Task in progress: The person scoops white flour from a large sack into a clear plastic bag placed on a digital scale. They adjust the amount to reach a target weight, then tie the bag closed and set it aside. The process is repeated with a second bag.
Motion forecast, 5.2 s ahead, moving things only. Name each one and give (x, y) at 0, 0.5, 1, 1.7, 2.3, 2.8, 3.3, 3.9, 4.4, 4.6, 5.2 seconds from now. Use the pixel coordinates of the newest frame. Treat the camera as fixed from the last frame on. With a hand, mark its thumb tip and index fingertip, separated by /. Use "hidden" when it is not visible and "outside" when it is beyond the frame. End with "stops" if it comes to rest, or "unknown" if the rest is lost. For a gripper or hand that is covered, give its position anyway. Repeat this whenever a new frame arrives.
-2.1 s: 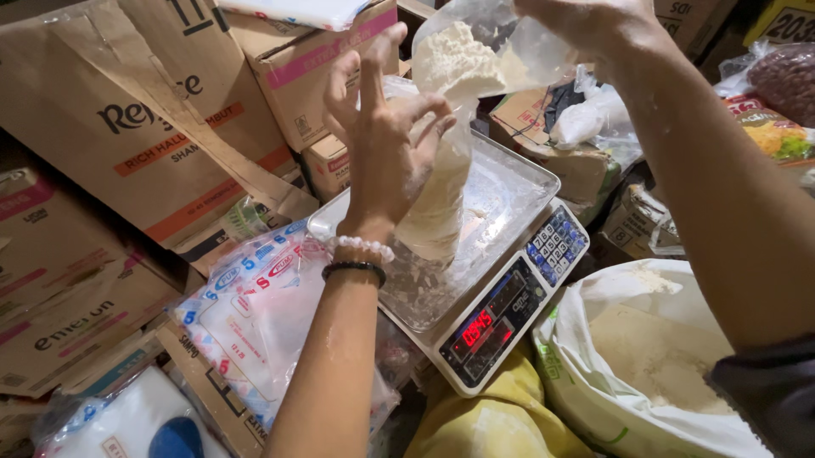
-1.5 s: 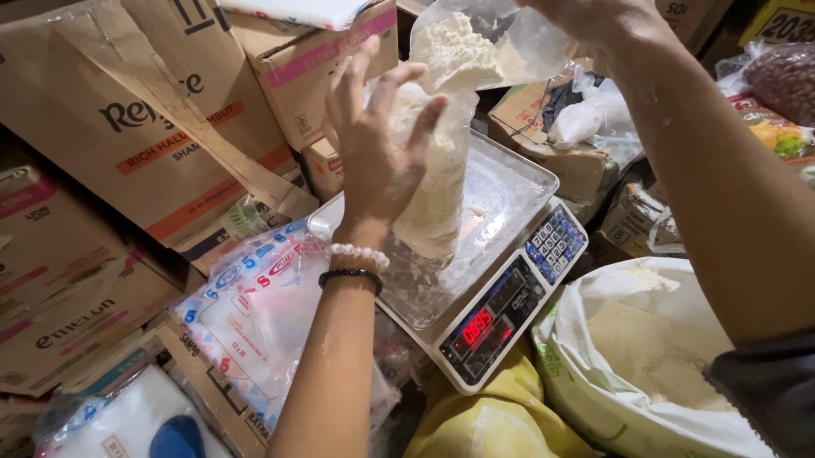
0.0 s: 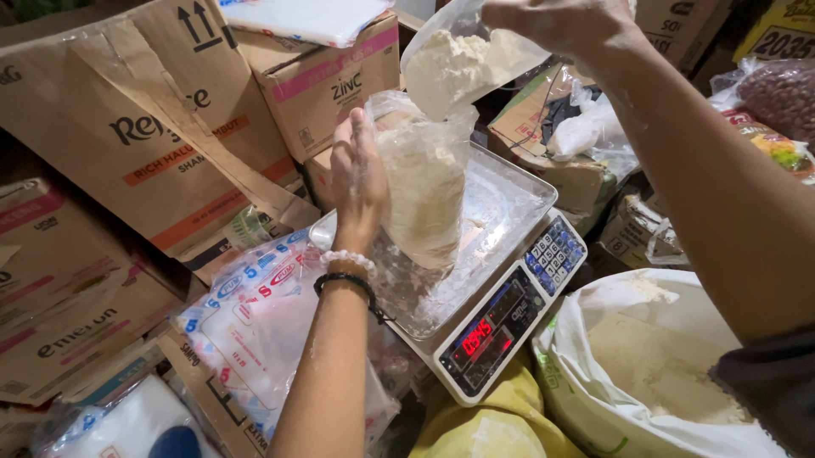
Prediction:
translucent plastic scoop: (471, 53) hidden hidden (464, 55) (460, 53) (444, 58) (436, 63) (454, 51) (457, 44) (455, 46) (478, 50)
left hand: (352, 114)/(358, 113) (370, 115)/(356, 108) (385, 129)/(374, 100) (381, 114)/(367, 95) (354, 101)/(359, 98) (356, 100)/(365, 101) (357, 103)/(364, 103) (352, 105)/(358, 105) stops

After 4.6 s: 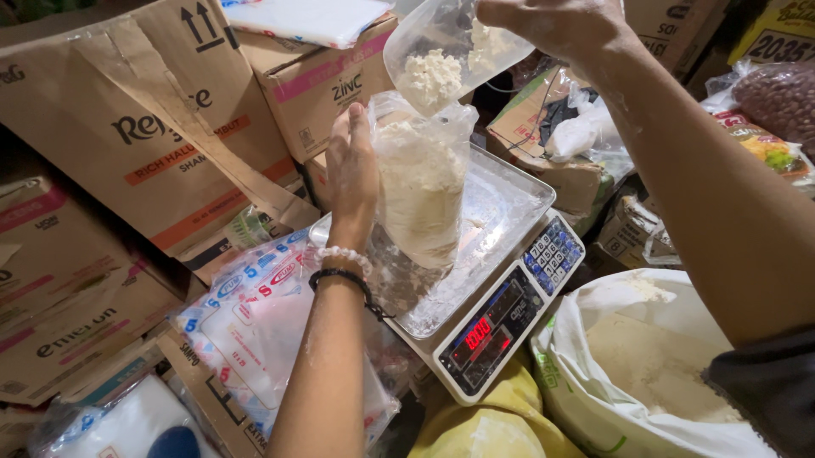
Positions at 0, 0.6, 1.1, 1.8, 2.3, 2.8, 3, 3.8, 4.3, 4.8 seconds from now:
translucent plastic scoop: (456, 51) (478, 55) (500, 61) (624, 103) (704, 156) (762, 224) (745, 250) (702, 334) (690, 341) (683, 347)
left hand: (353, 107)/(356, 108) (352, 109)/(356, 108) (371, 107)/(368, 101) (522, 122)/(488, 94) (612, 174)/(574, 139) (659, 228)/(620, 185) (657, 250)/(603, 209) (634, 314)/(593, 287) (633, 325)/(596, 299) (649, 307)/(614, 282)
right hand: (482, 22)/outside (507, 19)/(526, 17) (539, 17)/(553, 41) (655, 92)/(638, 108) (705, 150)/(681, 164) (731, 226)/(702, 238) (725, 256)/(702, 266) (685, 332)/(702, 345) (660, 350)/(714, 369) (643, 324)/(665, 335)

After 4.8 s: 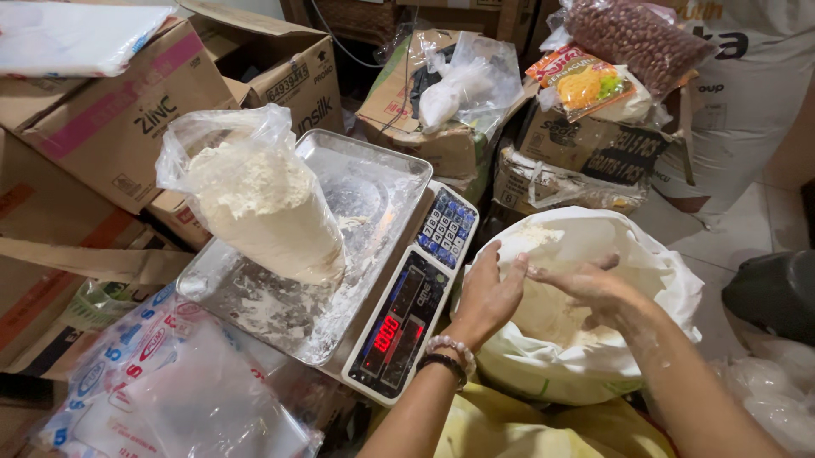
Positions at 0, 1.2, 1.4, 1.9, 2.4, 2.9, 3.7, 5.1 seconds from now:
clear plastic bag of flour: (257, 197) (257, 197) (257, 197) (257, 197) (257, 197) (257, 197) (230, 191) (213, 190)
left hand: (523, 257)/(495, 240) (355, 147)/(353, 129) (315, 141)/(311, 121) (217, 132)/(241, 129) (90, 127)/(103, 142) (129, 125)/(183, 152) (108, 97)/(108, 110) (26, 66)/(24, 62)
right hand: (531, 270)/(559, 270) (381, 167)/(445, 76) (323, 151)/(380, 32) (247, 94)/(287, 106) (251, 92)/(282, 122) (266, 106)/(290, 139) (261, 52)/(258, 59) outside

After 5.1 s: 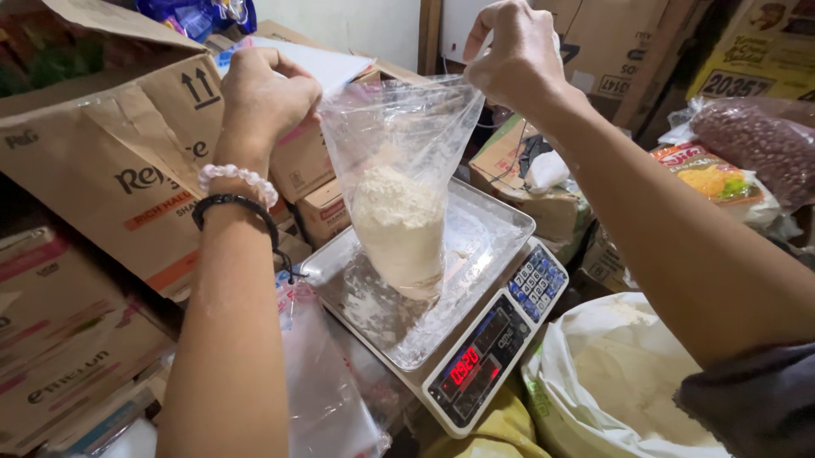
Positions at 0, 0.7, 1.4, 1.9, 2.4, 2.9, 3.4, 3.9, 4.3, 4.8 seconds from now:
clear plastic bag of flour: (400, 197) (394, 198) (383, 198) (383, 193) (379, 195) (386, 201) (396, 215) (402, 209) (411, 232) (414, 229)
left hand: (310, 88)/(310, 86) (323, 103)/(309, 88) (322, 99)/(318, 93) (310, 102)/(312, 89) (282, 89)/(279, 51) (356, 137)/(355, 133) (377, 124)/(389, 115) (399, 145)/(383, 98) (441, 203)/(396, 151) (417, 178)/(405, 182)
right hand: (490, 61)/(471, 56) (466, 82)/(454, 74) (447, 61)/(446, 60) (454, 68)/(442, 60) (459, 80)/(459, 76) (445, 112)/(449, 81) (378, 203)/(381, 159) (376, 138)/(369, 133) (366, 119)/(377, 125) (346, 118)/(359, 126)

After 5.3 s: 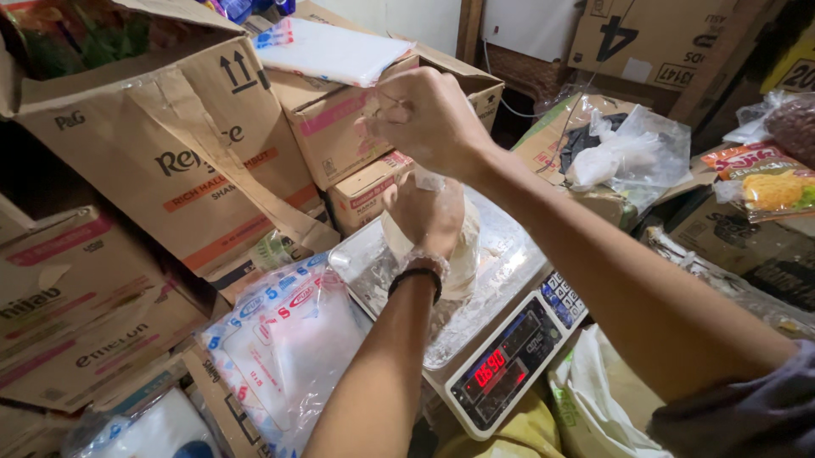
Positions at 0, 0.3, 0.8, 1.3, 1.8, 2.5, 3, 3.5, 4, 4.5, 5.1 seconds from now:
clear plastic bag of flour: (451, 239) (447, 242) (446, 244) (449, 244) (450, 255) (448, 251) (447, 250) (450, 255) (441, 261) (439, 265) (425, 253)
left hand: (449, 177)/(438, 177) (452, 174)/(439, 170) (446, 171)/(432, 179) (450, 174)/(438, 184) (448, 178)/(427, 174) (445, 185)/(426, 165) (459, 189)/(425, 167) (424, 171)/(415, 178) (423, 162)/(418, 179) (421, 157)/(421, 179) (410, 162)/(407, 180)
right hand: (377, 129)/(401, 120) (435, 184)/(396, 164) (438, 139)/(436, 140) (434, 118)/(423, 117) (415, 199)/(411, 177) (437, 180)/(442, 169) (427, 187)/(445, 179) (434, 156)/(426, 197) (437, 181)/(419, 163) (432, 171)/(437, 201) (421, 192)/(416, 186)

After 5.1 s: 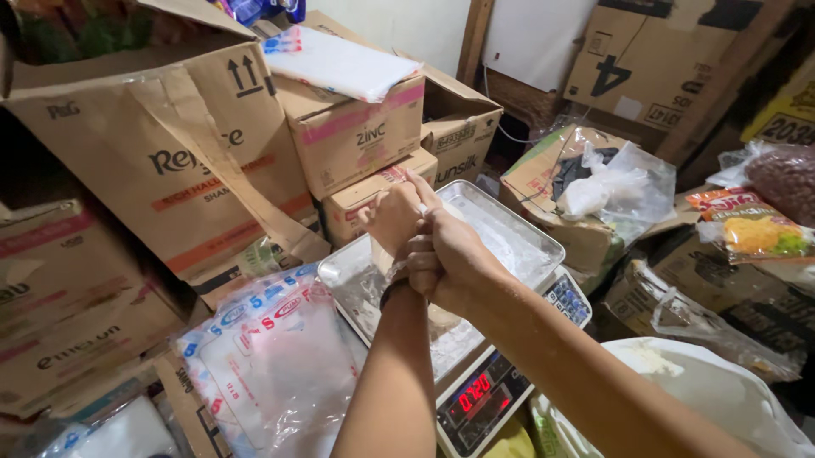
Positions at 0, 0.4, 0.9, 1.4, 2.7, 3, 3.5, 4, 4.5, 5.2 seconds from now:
clear plastic bag of flour: (423, 274) (421, 275) (423, 273) (424, 274) (451, 270) (449, 271) (446, 268) (439, 260) stops
left hand: (413, 182)/(408, 199) (415, 193)/(410, 200) (424, 181)/(421, 203) (428, 180)/(424, 203) (449, 203)/(455, 205) (450, 201)/(454, 203) (450, 194)/(450, 203) (432, 189)/(452, 199) (416, 178)/(420, 157) (448, 203)/(448, 202)
right hand: (425, 213)/(422, 207) (422, 211)/(440, 220) (428, 211)/(430, 177) (425, 215)/(425, 170) (460, 139)/(474, 152) (431, 165)/(427, 164) (457, 193)/(466, 189) (463, 179)/(442, 172) (457, 170)/(446, 165) (457, 178)/(452, 171)

